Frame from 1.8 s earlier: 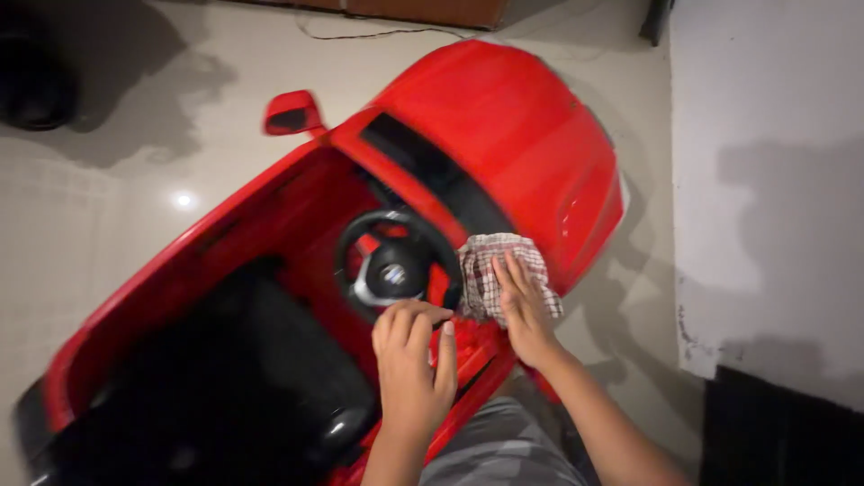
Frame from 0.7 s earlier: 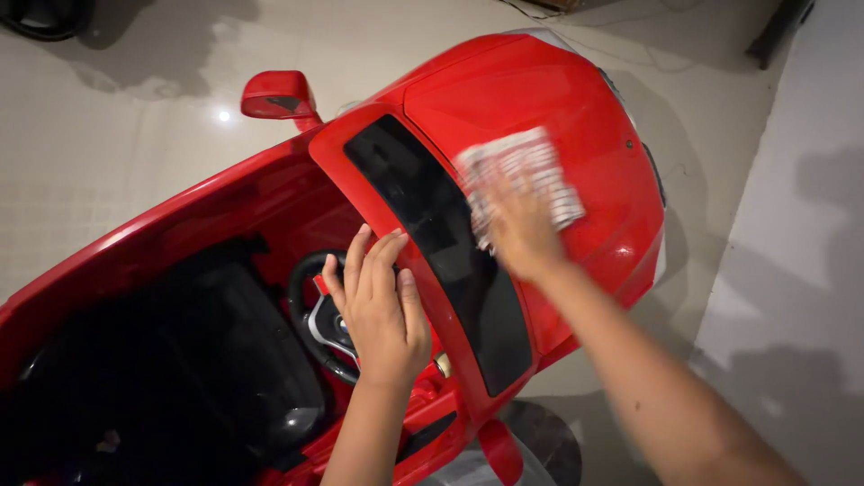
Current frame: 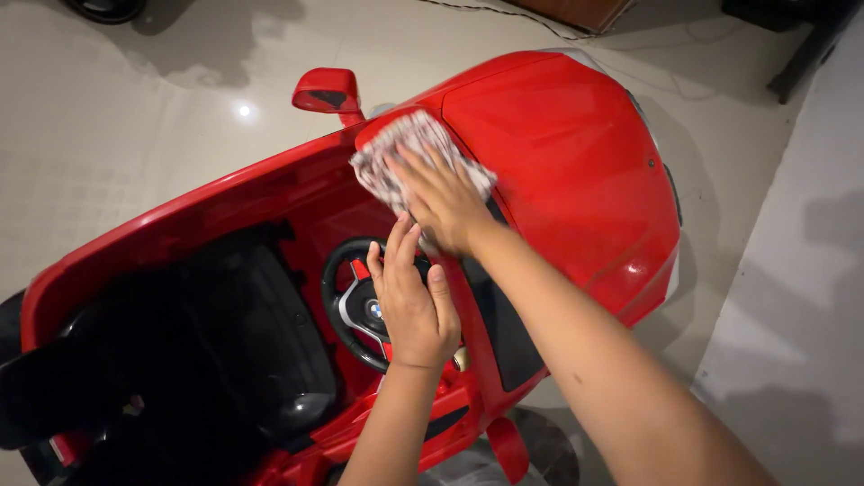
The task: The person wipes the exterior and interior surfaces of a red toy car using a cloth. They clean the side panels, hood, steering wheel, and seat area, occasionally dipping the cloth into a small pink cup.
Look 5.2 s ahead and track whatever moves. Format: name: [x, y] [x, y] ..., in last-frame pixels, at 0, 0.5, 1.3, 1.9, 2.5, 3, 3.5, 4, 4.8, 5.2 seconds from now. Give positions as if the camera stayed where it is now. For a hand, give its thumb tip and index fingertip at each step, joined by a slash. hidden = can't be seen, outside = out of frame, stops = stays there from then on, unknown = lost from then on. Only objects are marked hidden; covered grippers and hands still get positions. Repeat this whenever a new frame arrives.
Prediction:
checkered cloth: [416, 165] [518, 359] [513, 345] [439, 148] [623, 259] [642, 199] [629, 167] [583, 145] [548, 70] [562, 56]
left hand: [435, 264]/[416, 227] [436, 263]/[418, 225] [434, 265]/[421, 229] [434, 266]/[419, 229] [447, 260]/[435, 224] [454, 254]/[439, 216] [444, 213]/[394, 174] [432, 184]/[377, 159] stops
right hand: [411, 204]/[395, 160] [504, 374]/[512, 327] [493, 373]/[496, 325] [416, 174]/[416, 135] [578, 255]/[611, 232] [600, 207]/[638, 175] [598, 201]/[613, 157] [579, 178]/[576, 135] [499, 74]/[509, 54] [523, 64]/[535, 51]

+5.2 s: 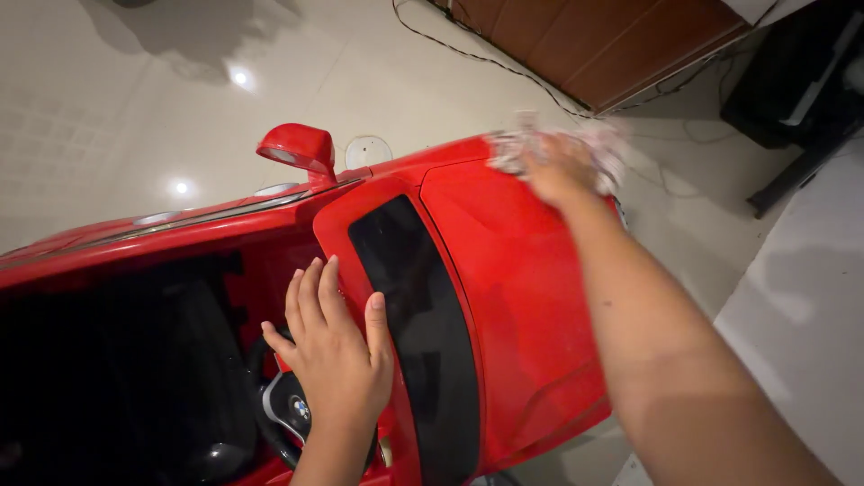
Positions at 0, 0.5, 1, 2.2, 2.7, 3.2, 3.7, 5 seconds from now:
checkered cloth: [556, 153] [520, 193] [490, 279] [559, 395] [489, 237] [580, 396] [575, 208] [560, 430]
left hand: [378, 294]/[328, 259] [372, 286]/[325, 253] [370, 283]/[325, 254] [368, 283]/[327, 254] [359, 287]/[320, 259] [362, 286]/[321, 259] [362, 289]/[322, 261] outside/[559, 468]
right hand: [516, 152]/[531, 137] [501, 230]/[514, 183] [492, 328]/[481, 287] [506, 433]/[521, 397] [448, 291]/[448, 252] [515, 423]/[533, 391] [520, 251]/[530, 216] [518, 422]/[537, 415]

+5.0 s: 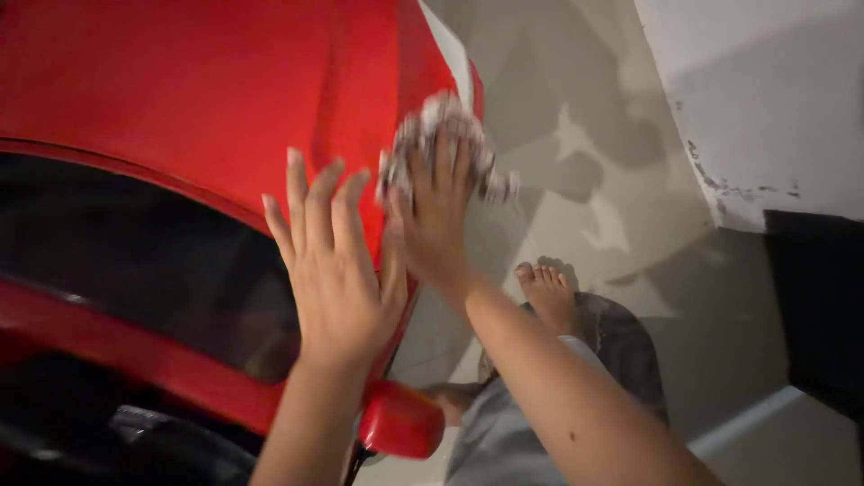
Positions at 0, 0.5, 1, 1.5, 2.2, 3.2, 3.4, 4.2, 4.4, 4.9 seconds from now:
checkered cloth: [443, 151] [461, 162] [479, 95] [472, 81] [410, 17] outside outside [573, 243] outside outside
left hand: [393, 221]/[356, 172] [434, 80]/[405, 33] [430, 81]/[397, 36] [429, 86]/[397, 49] [421, 98]/[395, 54] [418, 104]/[399, 69] [419, 98]/[400, 67] [512, 190]/[488, 138] outside outside
right hand: [392, 197]/[402, 168] [419, 206]/[444, 161] [468, 115]/[459, 102] [470, 83]/[455, 103] [426, 40]/[410, 53] outside outside [567, 224]/[540, 215] outside/[482, 440] outside

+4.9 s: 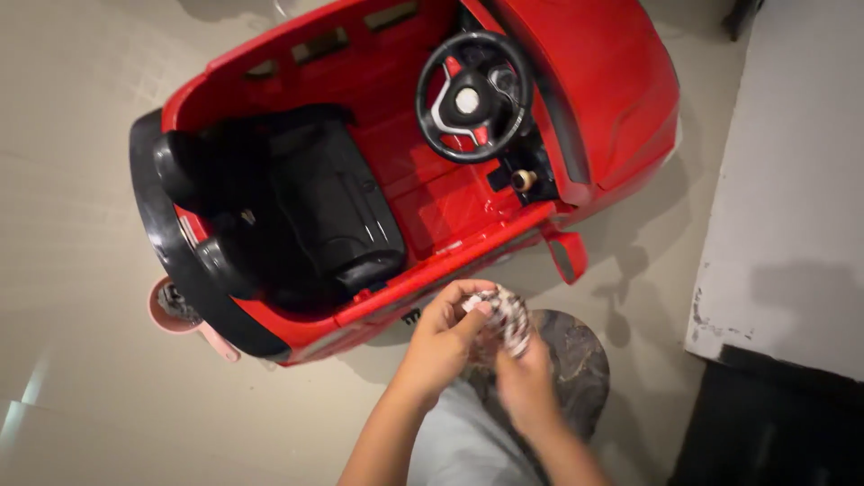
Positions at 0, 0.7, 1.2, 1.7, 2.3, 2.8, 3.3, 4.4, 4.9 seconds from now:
checkered cloth: [499, 320] [496, 171] [488, 184] [495, 178] [504, 171] [412, 92] [445, 51] [443, 140] [457, 184]
left hand: [487, 305]/[494, 295] [440, 148]/[449, 151] [437, 138]/[432, 133] [438, 141]/[436, 135] [444, 145]/[442, 145] [452, 165]/[457, 159] [447, 157]/[452, 154] [419, 199]/[427, 191] [387, 225]/[399, 221]
right hand: [492, 333]/[495, 309] [516, 151]/[497, 144] [506, 162]/[486, 148] [491, 111]/[470, 99] [522, 144]/[498, 142] [399, 121]/[398, 109] [438, 43]/[463, 48] [444, 185]/[439, 162] [460, 182]/[454, 171]

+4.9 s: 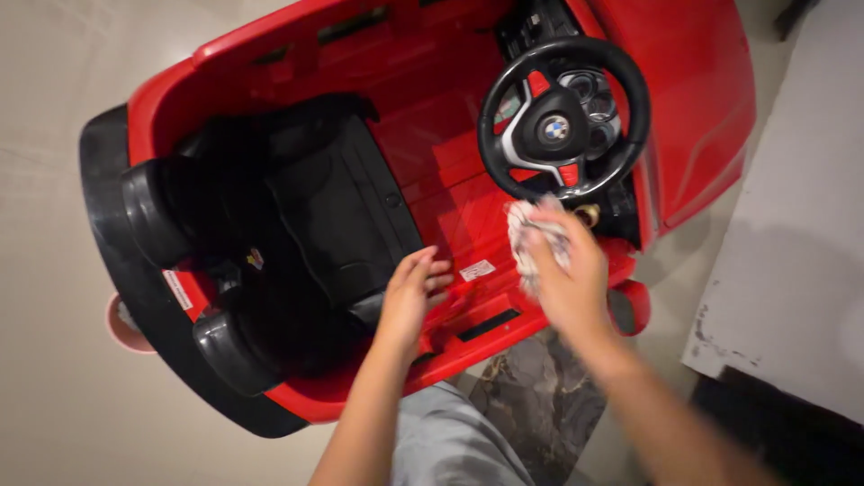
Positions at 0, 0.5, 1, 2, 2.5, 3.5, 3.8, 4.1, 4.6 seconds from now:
checkered cloth: [537, 240] [544, 203] [552, 234] [517, 233] [453, 262] [460, 269] [461, 162] [490, 137] [484, 111]
left hand: [426, 265]/[437, 255] [366, 328]/[370, 317] [384, 331]/[379, 319] [391, 293]/[383, 282] [394, 296]/[385, 288] [378, 174]/[349, 146] [382, 174]/[353, 146] [383, 179]/[356, 153] [383, 177]/[357, 153]
right hand: [541, 238]/[534, 222] [583, 174]/[555, 147] [556, 210]/[525, 208] [512, 229]/[505, 237] [458, 279]/[446, 274] [433, 249]/[436, 262] [457, 164]/[454, 157] [475, 151]/[480, 133] [485, 142]/[488, 143]

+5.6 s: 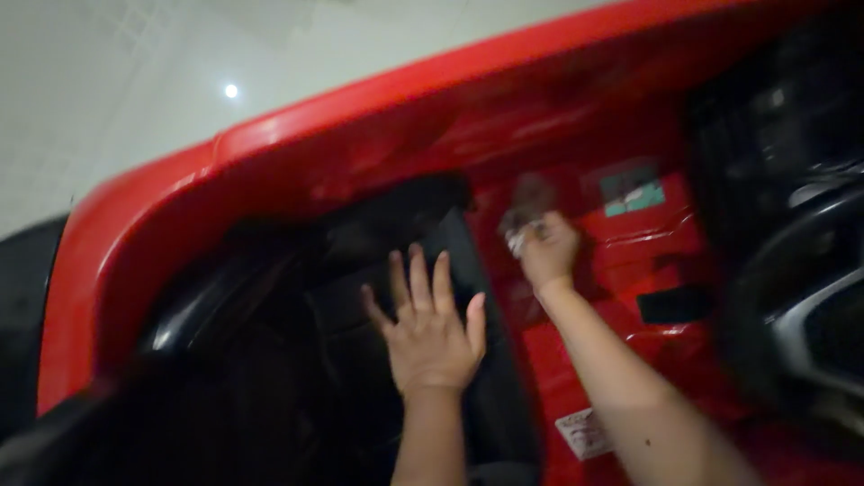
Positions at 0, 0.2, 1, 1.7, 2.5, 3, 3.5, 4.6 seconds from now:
checkered cloth: [527, 223] [584, 150] [505, 161] [522, 135] [617, 146] [544, 173] [548, 210] [648, 240]
right hand: [534, 224]/[539, 203] [535, 157]/[561, 137] [515, 153]/[519, 140] [494, 147]/[528, 108] [610, 137]/[624, 121] [538, 192]/[573, 159] [516, 238]/[529, 227] [633, 286]/[638, 258]

